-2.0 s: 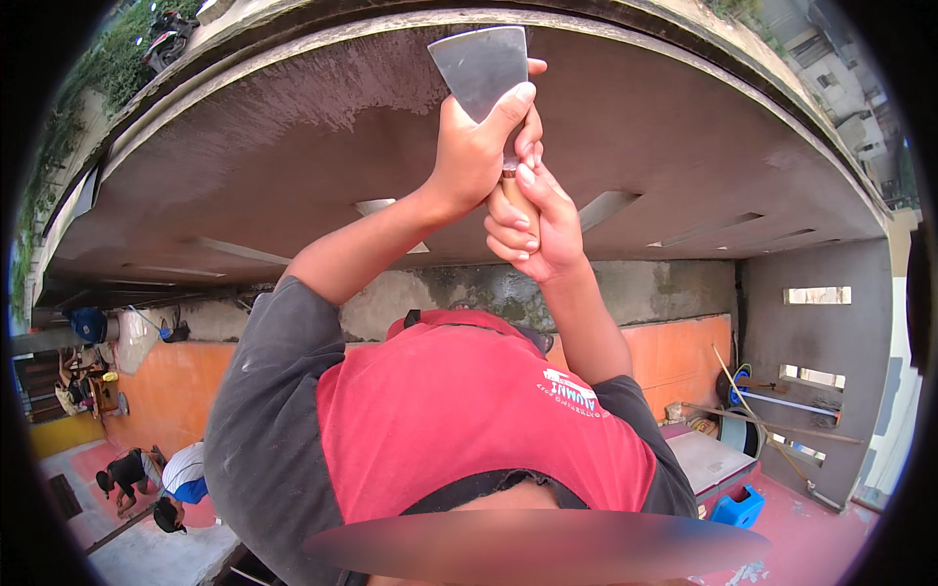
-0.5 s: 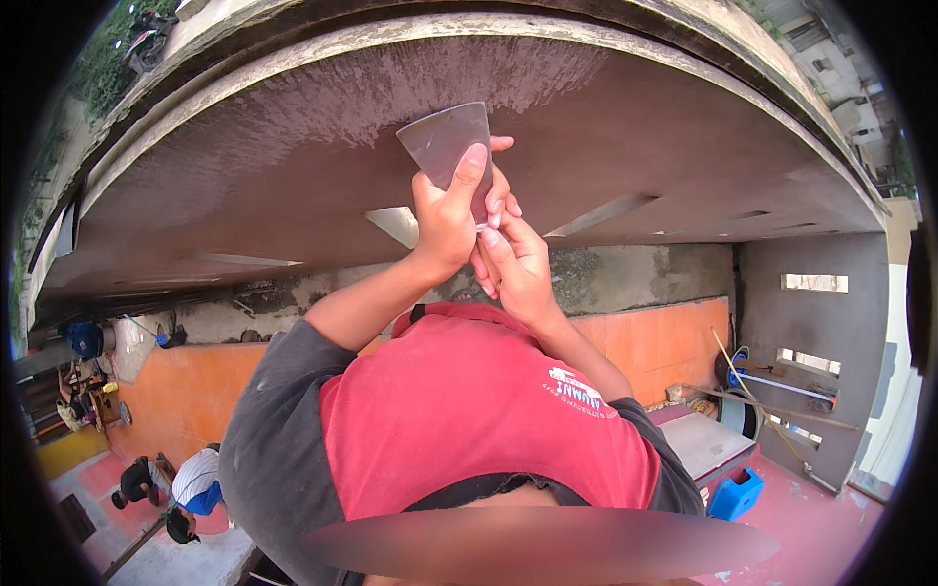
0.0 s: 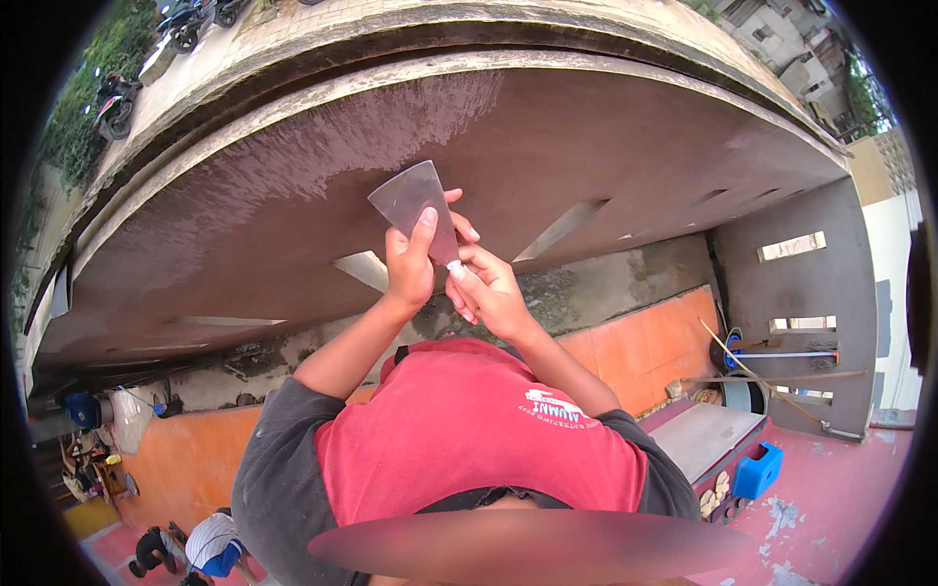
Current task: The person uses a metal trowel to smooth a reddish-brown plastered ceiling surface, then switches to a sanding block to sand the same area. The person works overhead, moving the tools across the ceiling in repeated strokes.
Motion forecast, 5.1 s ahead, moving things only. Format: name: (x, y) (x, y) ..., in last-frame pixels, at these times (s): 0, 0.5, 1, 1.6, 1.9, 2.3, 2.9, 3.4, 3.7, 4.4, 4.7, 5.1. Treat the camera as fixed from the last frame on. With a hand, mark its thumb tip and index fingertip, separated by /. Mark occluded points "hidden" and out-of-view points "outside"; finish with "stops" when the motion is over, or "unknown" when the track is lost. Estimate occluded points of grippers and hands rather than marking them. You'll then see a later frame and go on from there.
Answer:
metal trowel with wooden handle: (437, 234) (523, 245) (555, 265) (567, 284) (578, 280) (524, 228) (494, 204) (491, 201) (495, 196) (481, 205) (478, 205) (482, 196)
left hand: (426, 207)/(453, 199) (459, 255)/(477, 256) (536, 291)/(550, 275) (534, 316)/(554, 296) (562, 288)/(572, 273) (495, 217)/(502, 214) (466, 187)/(477, 177) (463, 184)/(475, 173) (461, 170)/(474, 162) (456, 182)/(463, 172) (451, 182)/(460, 172) (462, 180)/(474, 155)
right hand: (456, 267)/(445, 268) (525, 275)/(514, 265) (567, 298)/(557, 267) (584, 323)/(570, 263) (583, 316)/(578, 254) (523, 273)/(536, 206) (493, 248)/(506, 179) (491, 244)/(505, 176) (494, 232)/(508, 164) (477, 252)/(493, 180) (473, 252)/(492, 181) (477, 244)/(496, 174)

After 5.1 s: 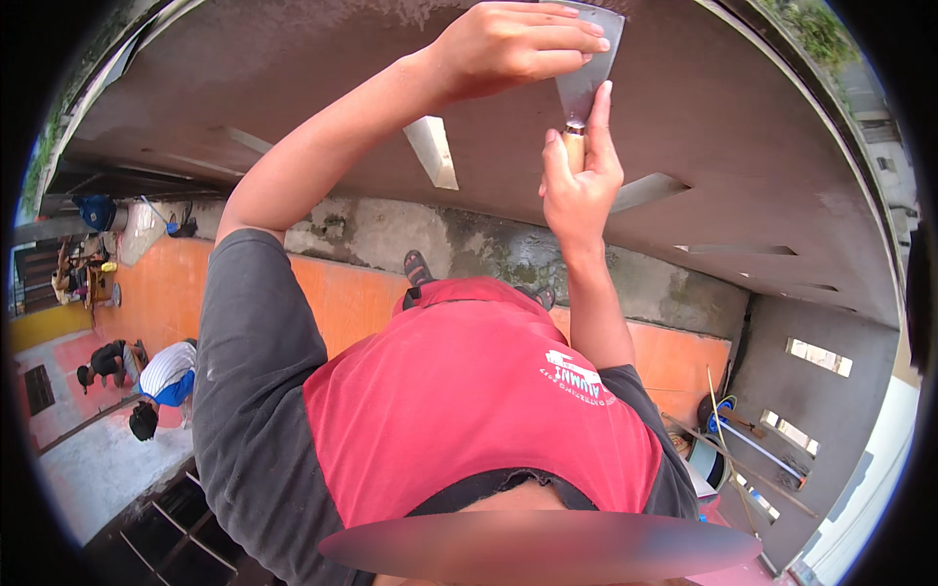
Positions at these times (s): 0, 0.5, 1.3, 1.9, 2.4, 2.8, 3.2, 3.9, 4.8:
metal trowel with wooden handle: (579, 94) (624, 146) (649, 101) (585, 113) (580, 82) (583, 67) (586, 84) (603, 58) (579, 70)
left hand: (566, 68)/(588, 48) (454, 214)/(462, 205) (448, 190)/(460, 177) (601, 56)/(620, 52) (607, 20)/(627, 28) (604, 16)/(626, 22) (616, 10)/(630, 17) (626, 4)/(644, 19) (614, 18)/(625, 26)
right hand: (553, 139)/(600, 86) (606, 178)/(651, 137) (615, 135)/(669, 98) (583, 149)/(601, 103) (565, 123)/(595, 75) (569, 116)/(598, 67) (579, 114)/(611, 63) (586, 106)/(616, 57) (563, 119)/(591, 74)

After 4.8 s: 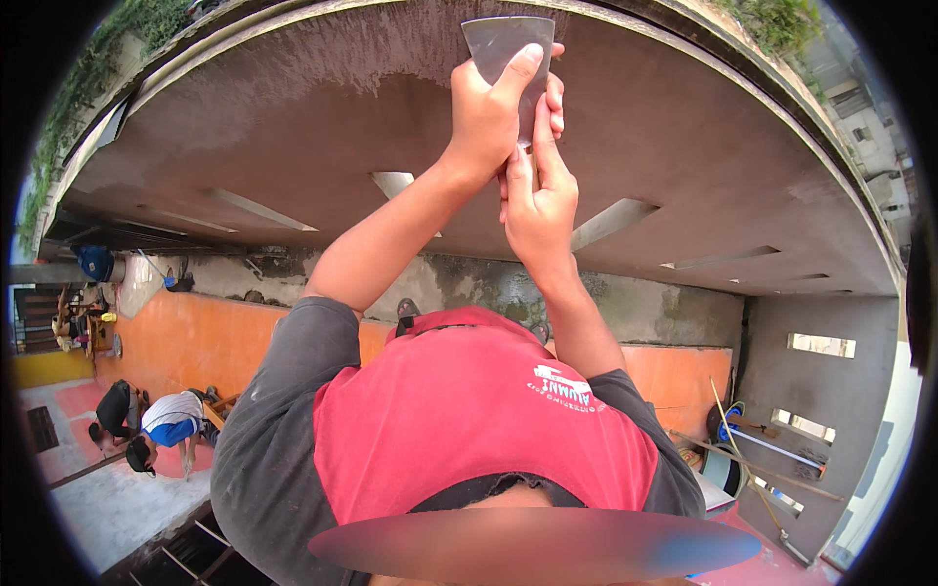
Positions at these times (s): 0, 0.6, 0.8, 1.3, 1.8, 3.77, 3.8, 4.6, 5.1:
metal trowel with wooden handle: (520, 111) (503, 151) (503, 157) (553, 177) (484, 17) (216, 44) (216, 44) hidden hidden
folded dark sandpaper: (113, 123) (113, 123) (113, 123) (113, 123) (113, 123) (112, 190) (115, 211) (170, 391) (141, 329)
left hand: (540, 57)/(557, 61) (520, 92)/(534, 96) (518, 98)/(532, 101) (461, 159)/(498, 162) (393, 228)/(425, 221) (120, 208)/(113, 207) (124, 234)/(116, 234) (176, 402)/(175, 402) (147, 344)/(142, 335)
right hand: (511, 161)/(535, 113) (495, 191)/(514, 148) (497, 189)/(520, 143) (558, 216)/(572, 154) (571, 53)/(516, 10) (257, 198)/(237, 187) (250, 199)/(230, 190) (181, 384)/(178, 382) (146, 324)/(147, 319)

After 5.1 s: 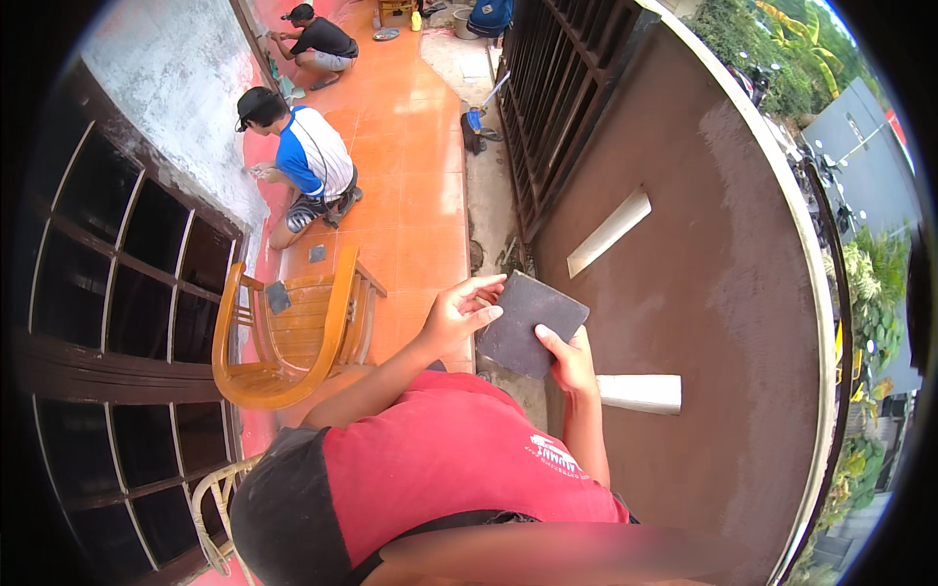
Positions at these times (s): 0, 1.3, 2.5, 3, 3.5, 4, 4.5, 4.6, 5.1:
folded dark sandpaper: (531, 324) (590, 186) (620, 175) (747, 188) (766, 225) (763, 225) (748, 175) (709, 131) (721, 126)
left hand: (496, 312)/(501, 283) (566, 209)/(599, 182) (618, 90)/(658, 99) (794, 139)/(801, 142) (801, 138)/(799, 142) (803, 130)/(803, 137) (807, 133)/(813, 136) (806, 131)/(813, 135) (806, 126)/(816, 124)
right hand: (538, 329)/(535, 309) (567, 209)/(592, 195) (608, 186)/(628, 192) (727, 171)/(757, 188) (748, 191)/(772, 222) (753, 194)/(775, 229) (733, 156)/(758, 183) (705, 129)/(732, 141) (707, 121)/(737, 124)

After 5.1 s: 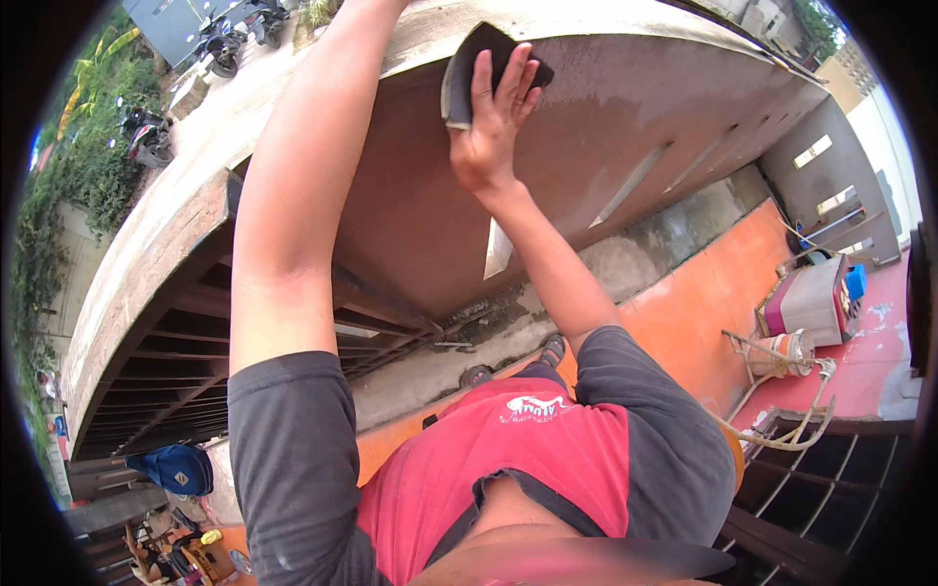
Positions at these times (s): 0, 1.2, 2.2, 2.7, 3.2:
folded dark sandpaper: (491, 73) (528, 74) (471, 108) (498, 86) (513, 73)
right hand: (455, 97)/(498, 43) (481, 98)/(531, 59) (453, 120)/(491, 71) (475, 105)/(515, 55) (492, 92)/(527, 45)

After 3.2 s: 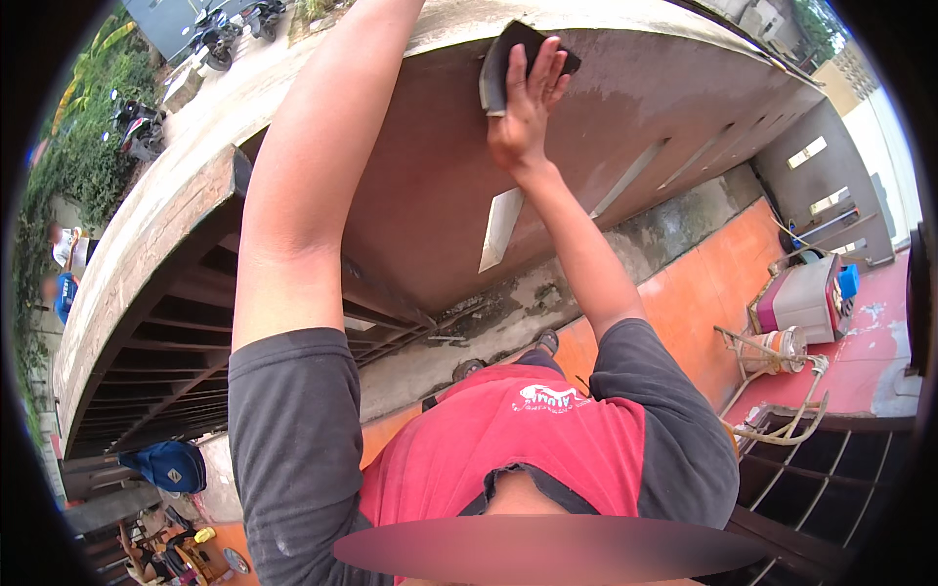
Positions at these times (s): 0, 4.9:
folded dark sandpaper: (523, 64) (566, 61)
right hand: (501, 82)/(539, 38) (521, 74)/(573, 40)

